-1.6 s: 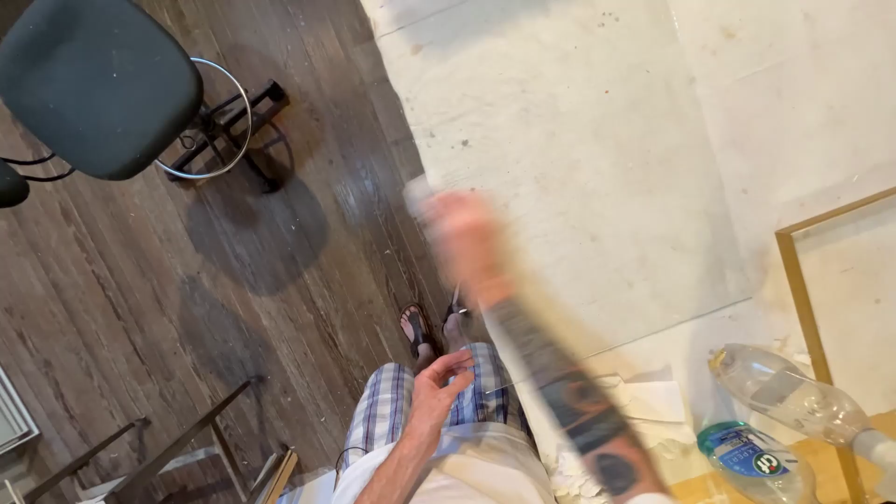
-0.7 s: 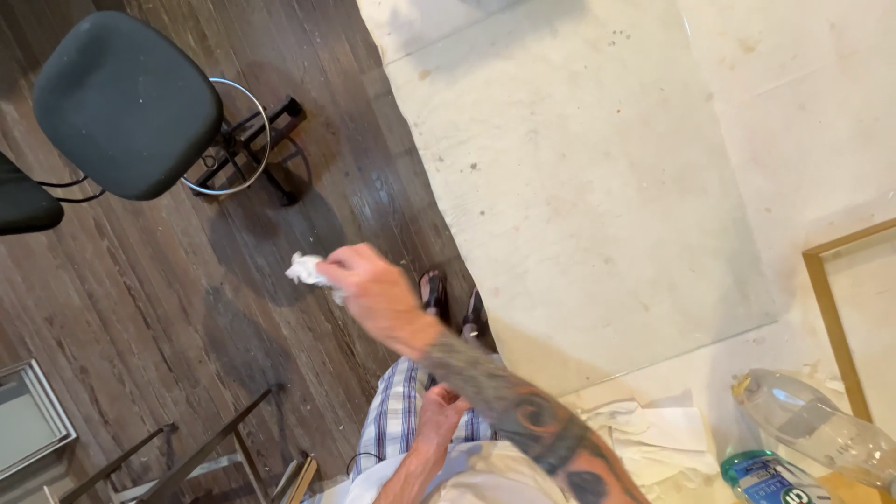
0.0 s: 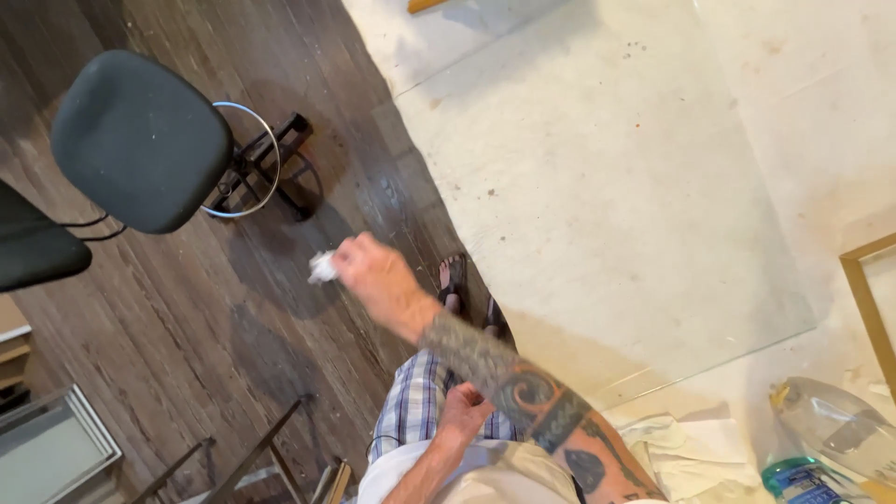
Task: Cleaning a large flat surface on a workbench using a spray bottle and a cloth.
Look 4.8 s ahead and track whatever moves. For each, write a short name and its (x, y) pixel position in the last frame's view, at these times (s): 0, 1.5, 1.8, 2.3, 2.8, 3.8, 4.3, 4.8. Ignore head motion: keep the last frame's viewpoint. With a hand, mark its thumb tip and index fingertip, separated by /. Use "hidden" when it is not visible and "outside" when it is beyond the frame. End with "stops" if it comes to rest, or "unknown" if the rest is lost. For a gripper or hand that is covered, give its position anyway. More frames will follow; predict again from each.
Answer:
small crumpled paper towel: (325, 267) (315, 155) (530, 25) outside (579, 37) (470, 209) (680, 149) (529, 237)
left hand: (502, 399)/(501, 393) (489, 368)/(490, 368) (487, 368)/(489, 362) (487, 370)/(488, 363) (479, 371)/(481, 359) (418, 388)/(413, 403) (426, 389)/(429, 380) (392, 423)/(394, 415)
right hand: (352, 274)/(339, 266) (358, 158)/(322, 139) (558, 58)/(531, 30) (597, 23)/outside (594, 58)/(578, 39) (505, 214)/(488, 208) (675, 176)/(668, 161) (569, 262)/(561, 255)

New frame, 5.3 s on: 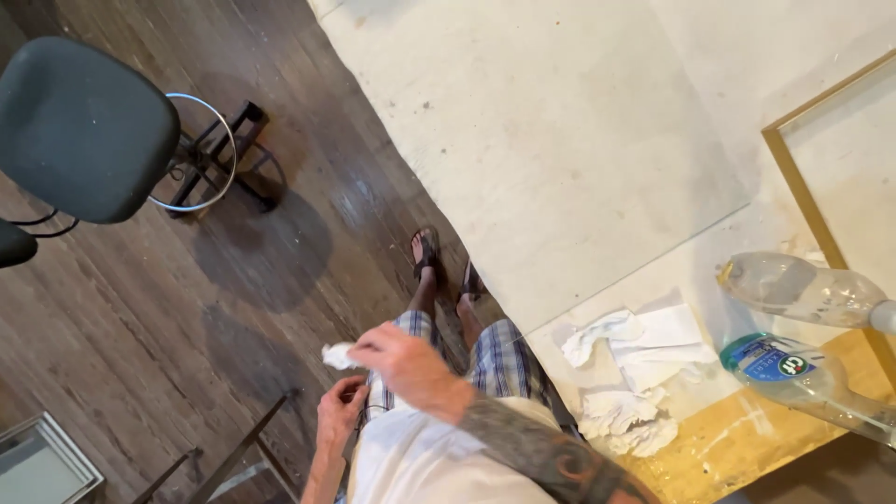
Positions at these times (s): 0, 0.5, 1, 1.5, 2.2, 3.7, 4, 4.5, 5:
small crumpled paper towel: (340, 356) (428, 279) (626, 203) (615, 239) (481, 316) (451, 315) (719, 148) (632, 197) (447, 346)
right hand: (377, 345)/(363, 338) (455, 297)/(446, 286) (635, 237)/(625, 215) (617, 270)/(611, 259) (493, 341)/(485, 323) (472, 316)/(466, 303) (725, 168)/(721, 154) (638, 226)/(649, 205) (480, 340)/(471, 337)

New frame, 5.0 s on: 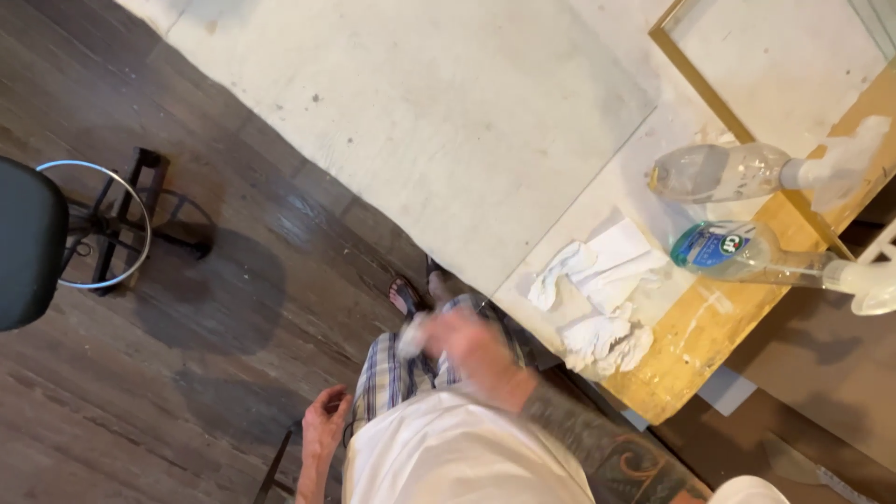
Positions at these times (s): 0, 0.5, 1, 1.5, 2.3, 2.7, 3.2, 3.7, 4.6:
clear glass sheet: (413, 95) (413, 95) (413, 95) (413, 95) (413, 95) (413, 95) (413, 95) (413, 95) outside
small crumpled paper towel: (413, 336) (557, 84) (499, 24) (291, 273) outside (96, 252) (581, 217) (611, 187) hidden
left hand: (347, 401)/(346, 393) (340, 410)/(340, 403) (348, 412)/(347, 404) (364, 410)/(363, 401) (304, 390)/(306, 386) (292, 369)/(295, 367) (318, 238)/(324, 226) (328, 221)/(327, 218) outside
right hand: (443, 319)/(434, 319) (569, 113)/(559, 94) (508, 41)/(495, 30) (314, 267)/(300, 260) outside (85, 221)/(59, 232) (587, 229)/(583, 210) (611, 223)/(619, 204) (649, 186)/(724, 162)

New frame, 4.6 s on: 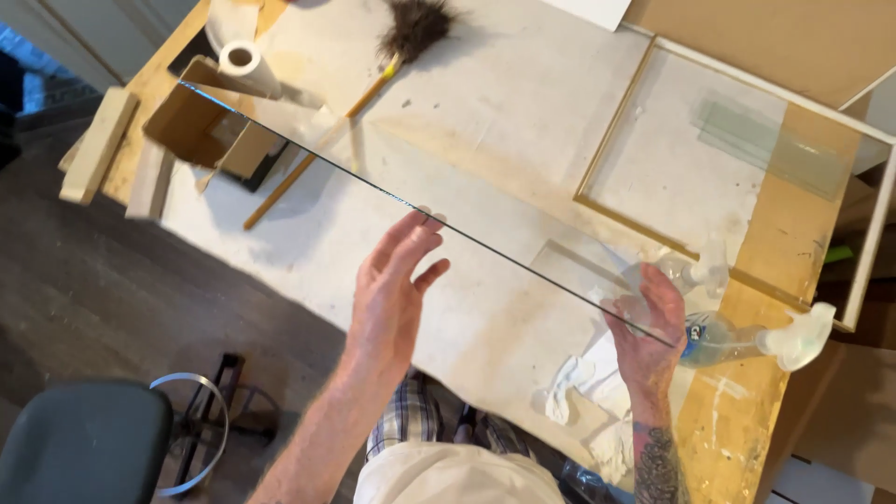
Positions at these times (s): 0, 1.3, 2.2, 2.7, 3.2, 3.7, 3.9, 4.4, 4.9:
clear glass sheet: (427, 217) (484, 64) (429, 281) (437, 273) (424, 261) stops
clear unlabeled spray bottle: (689, 274) (689, 274) (689, 274) (689, 274) (689, 274) (689, 274) (661, 263) (522, 258) (500, 285)
left hand: (423, 234)/(427, 210) (308, 3)/outside (335, 162)/(321, 199) (348, 175)/(324, 187) (342, 192)/(320, 188) (350, 303)/(347, 290) (333, 431)/(335, 422) outside outside
right hand: (597, 301)/(636, 276) (667, 149)/(689, 158) (553, 288)/(562, 313) (553, 297)/(571, 316) (543, 303)/(567, 311) (693, 260)/(724, 248) (666, 223)/(668, 217) (473, 207)/(487, 214) (441, 243)/(451, 258)

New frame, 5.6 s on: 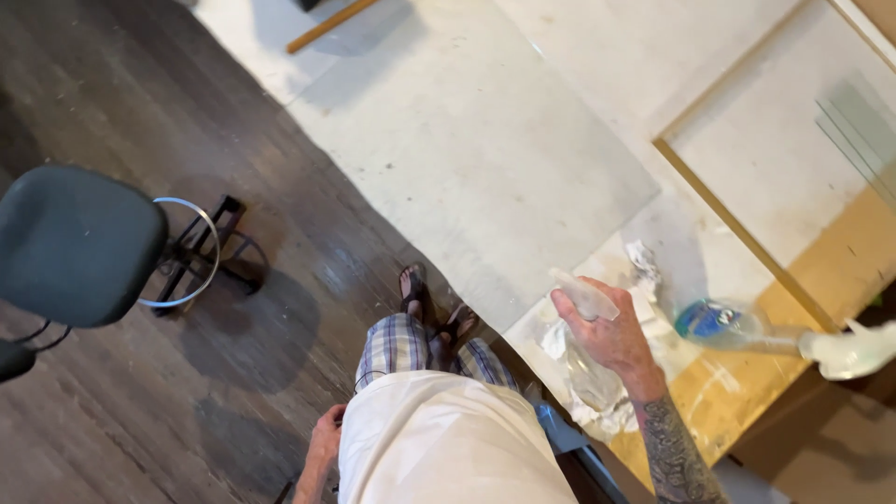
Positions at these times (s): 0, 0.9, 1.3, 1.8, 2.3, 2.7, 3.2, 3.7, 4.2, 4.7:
clear unlabeled spray bottle: (588, 357) (580, 445) (751, 289) (741, 255) (752, 252) stops
crumpled white paper towel: (616, 417) (616, 417) (616, 417) (616, 417) (629, 415) (670, 349) (641, 167) (519, 256) (606, 175) (380, 379)
left hand: (355, 419)/(354, 412) (321, 415)/(325, 413) (301, 423)/(302, 418) (328, 397)/(328, 392) (325, 392)/(326, 386) (302, 394)/(303, 391) (340, 427)/(339, 424) (342, 467)/(343, 464) (343, 488)/(345, 485) (357, 479)/(359, 476)
right hand: (558, 296)/(558, 308) (561, 400)/(558, 394) (799, 272)/(840, 322) (777, 229)/(826, 254) (640, 418)/(655, 427) (663, 356)/(680, 349) (647, 180)/(643, 165) (533, 264)/(529, 265) (608, 191)/(608, 180) (405, 375)/(400, 362)

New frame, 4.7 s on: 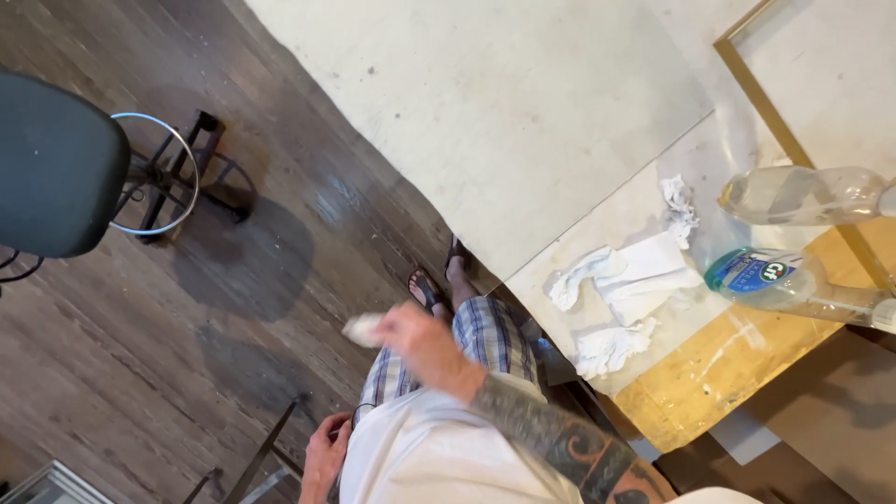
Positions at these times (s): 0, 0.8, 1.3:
crumpled white paper towel: (364, 330) (359, 264) (532, 32)
left hand: (346, 421)/(349, 417) (349, 390)/(348, 387) (354, 396)/(359, 396)
right hand: (390, 330)/(385, 316) (384, 261)/(366, 253) (543, 55)/(531, 45)

